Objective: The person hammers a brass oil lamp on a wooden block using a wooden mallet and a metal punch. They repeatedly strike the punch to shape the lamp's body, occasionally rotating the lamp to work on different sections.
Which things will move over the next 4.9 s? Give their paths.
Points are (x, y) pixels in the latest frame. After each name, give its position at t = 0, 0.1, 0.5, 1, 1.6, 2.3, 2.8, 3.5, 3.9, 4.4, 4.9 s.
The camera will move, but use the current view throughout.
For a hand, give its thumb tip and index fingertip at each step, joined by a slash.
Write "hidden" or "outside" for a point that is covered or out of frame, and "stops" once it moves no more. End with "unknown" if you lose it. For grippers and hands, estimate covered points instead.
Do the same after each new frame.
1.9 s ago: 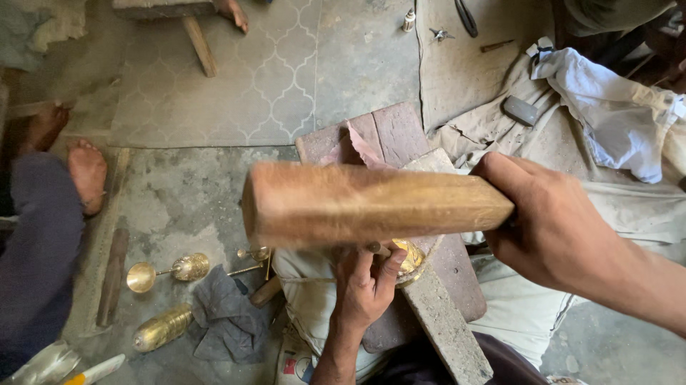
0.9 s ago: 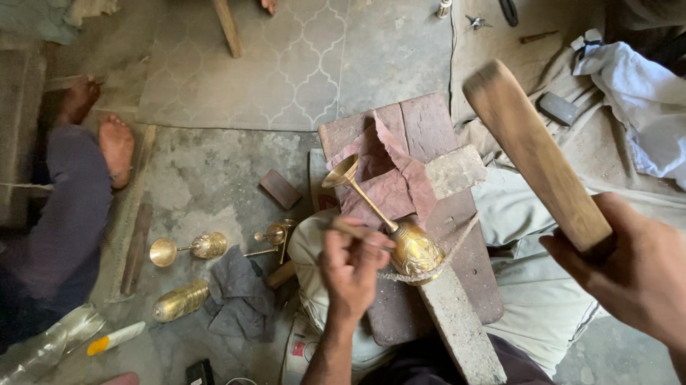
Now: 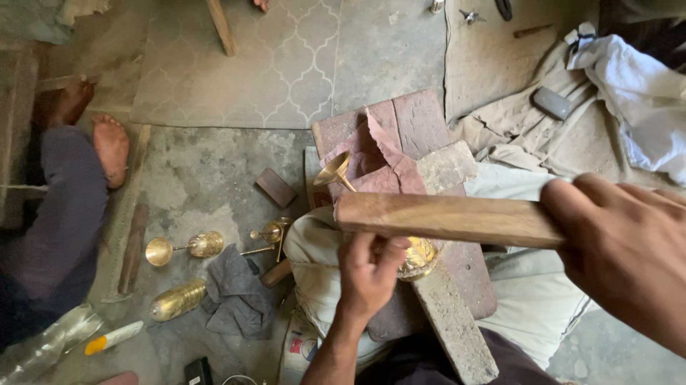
wooden mallet stick: (498, 221) (517, 210) (533, 132) (444, 157) (459, 114) (442, 149) (436, 162) (489, 172) (445, 156) (443, 165) (459, 187)
metal punch: (349, 225) (349, 224) (389, 222) (396, 213) (394, 213) (397, 221) (393, 224) (398, 230) (394, 229) (391, 234) (400, 238)
left hand: (402, 233)/(401, 229) (362, 225)/(354, 218) (409, 231)/(392, 209) (413, 226)/(397, 201) (411, 228)/(401, 204) (414, 231)/(404, 220) (412, 233)/(403, 218) (417, 234)/(405, 232) (412, 238)/(404, 225) (409, 242)/(404, 232) (419, 244)/(410, 240)
right hand: (548, 231)/(554, 208) (549, 233)/(570, 209) (542, 220)/(565, 157) (524, 171)/(503, 150) (506, 155)/(514, 121) (525, 164)/(511, 161) (518, 158)/(500, 139) (540, 164)/(522, 146) (546, 179)/(535, 162) (525, 185)/(523, 156) (538, 194)/(529, 152)

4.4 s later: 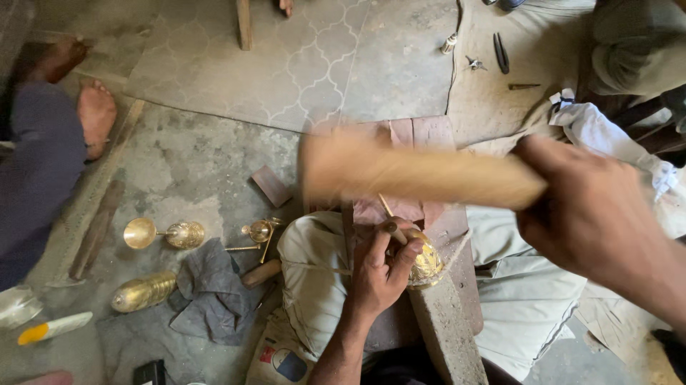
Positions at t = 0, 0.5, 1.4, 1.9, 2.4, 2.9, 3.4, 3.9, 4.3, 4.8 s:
wooden mallet stick: (456, 176) (473, 196) (525, 252) (556, 200) (469, 214) (476, 229) (483, 218) (524, 170) (540, 179) (519, 213)
metal punch: (399, 236) (405, 242) (401, 246) (399, 249) hidden hidden hidden (424, 211) (450, 211) (448, 216)
left hand: (417, 245)/(410, 236) (424, 248)/(414, 245) (425, 254)/(432, 245) (421, 251)/(405, 241) (418, 250)/(404, 242) (408, 254)/(401, 247) (426, 250)/(411, 246) (441, 226)/(424, 216) (460, 232)/(447, 209) (453, 236)/(444, 212)
right hand: (529, 201)/(530, 175) (543, 208)/(541, 170) (562, 276)/(573, 266) (534, 248)/(561, 226) (528, 216)/(511, 175) (533, 235)/(518, 201) (548, 239)/(533, 203) (530, 227)/(553, 201) (537, 223)/(549, 196) (544, 234)/(528, 204)

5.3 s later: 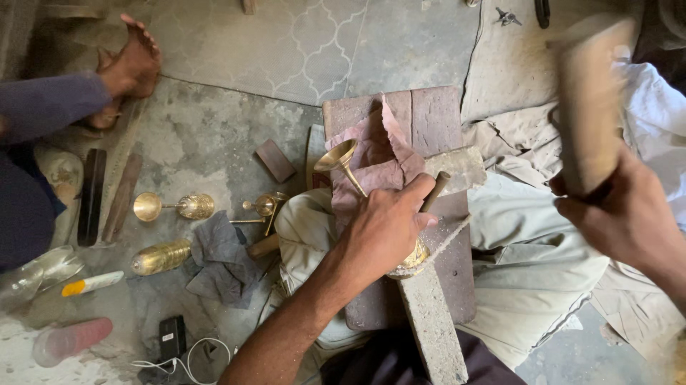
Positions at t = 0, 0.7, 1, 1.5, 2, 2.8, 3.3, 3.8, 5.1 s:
wooden mallet stick: (592, 123) (589, 104) (530, 168) (531, 162) (532, 161) (532, 143) (518, 148) (513, 149) (499, 145)
metal punch: (434, 194) (427, 190) (423, 199) (420, 201) (418, 202) (413, 197) (411, 199) (409, 203) (402, 201)
left hand: (438, 219)/(425, 195) (434, 218)/(420, 192) (436, 221)/(421, 196) (431, 222)/(416, 194) (429, 221)/(413, 197) (425, 217)/(408, 196) (425, 217)/(405, 199) (425, 219)/(404, 203) (416, 217)/(395, 209)
right hand: (560, 199)/(571, 159) (566, 180)/(579, 143) (589, 179)/(571, 156) (589, 173)/(562, 147) (587, 171)/(562, 146) (586, 155)/(570, 133) (570, 164)/(550, 137) (568, 160)/(552, 142) (550, 148)/(526, 133)

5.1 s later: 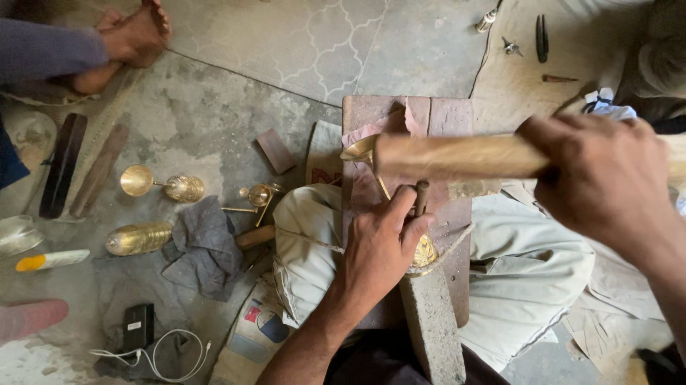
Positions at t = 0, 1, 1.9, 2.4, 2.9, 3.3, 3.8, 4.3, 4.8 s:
wooden mallet stick: (509, 157) (545, 78) (528, 99) (493, 140) (496, 169) (493, 126) (486, 178) (475, 175) (466, 179)
metal punch: (420, 200) (410, 197) (409, 205) (404, 205) (404, 212) (399, 210) (398, 214) (398, 219) (398, 220)
left hand: (433, 217)/(412, 207) (423, 215)/(403, 205) (426, 219)/(403, 214) (420, 219)/(401, 212) (423, 219)/(406, 217) (418, 219)/(401, 223) (422, 223)/(410, 213) (416, 223)/(405, 210) (415, 224)/(404, 217)
right hand: (557, 164)/(536, 149) (531, 147)/(552, 112) (517, 167)/(546, 135) (547, 167)/(542, 138) (548, 173)/(531, 143) (521, 167)/(540, 131) (545, 182)/(526, 155) (541, 193)/(532, 162) (544, 194)/(520, 161)

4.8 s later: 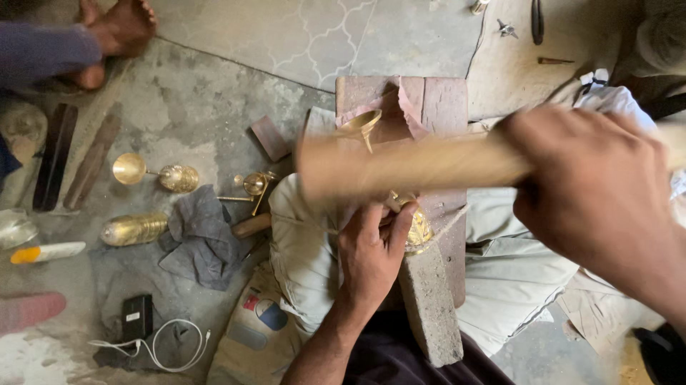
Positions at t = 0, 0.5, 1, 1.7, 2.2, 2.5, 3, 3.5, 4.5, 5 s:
wooden mallet stick: (461, 161) (547, 95) (473, 172) (459, 160) (452, 177) (480, 184) (443, 188) (468, 194) (469, 216) (491, 204)
left hand: (411, 209)/(400, 203) (415, 210)/(403, 201) (411, 209)/(400, 207) (411, 212)/(397, 203) (414, 219)/(399, 216) (412, 222)/(398, 218) (400, 221)/(395, 233) (411, 227)/(401, 215) (404, 232)/(394, 219) (398, 232)/(384, 219)
right hand: (540, 174)/(515, 141) (507, 162)/(541, 98) (536, 178)/(528, 147) (536, 157)/(531, 137) (529, 182)/(526, 148) (539, 164)/(534, 154) (505, 182)/(506, 149) (512, 191)/(518, 158) (514, 215)/(516, 178) (536, 178)/(543, 173)

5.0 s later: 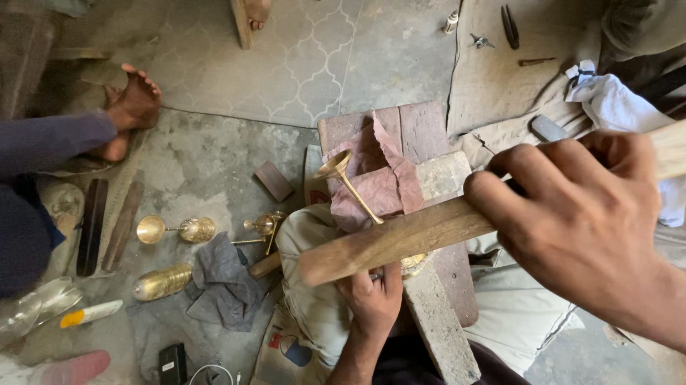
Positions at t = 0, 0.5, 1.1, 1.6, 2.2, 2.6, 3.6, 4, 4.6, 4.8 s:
wooden mallet stick: (456, 221) (439, 205) (451, 226) (551, 260) (544, 263) (559, 271) (492, 198) (573, 160) (533, 162) (542, 163)
metal punch: hidden (349, 263) (359, 266) (343, 295) (360, 311) (357, 291) (418, 229) (426, 231) stops
left hand: (394, 253)/(378, 242) (367, 259)/(360, 259) (378, 272)/(366, 261) (358, 295)/(347, 281) (373, 311)/(363, 296) (376, 300)/(361, 283) (424, 251)/(414, 227) (424, 252)/(419, 232) (427, 251)/(416, 227) (426, 254)/(414, 234)
right hand: (493, 192)/(495, 187) (462, 241)/(472, 210) (446, 277)/(444, 234) (532, 283)/(542, 271) (527, 284)/(537, 272) (537, 294)/(546, 285) (543, 235)/(539, 201) (529, 226)/(548, 197) (523, 208)/(533, 171) (521, 209)/(527, 175)

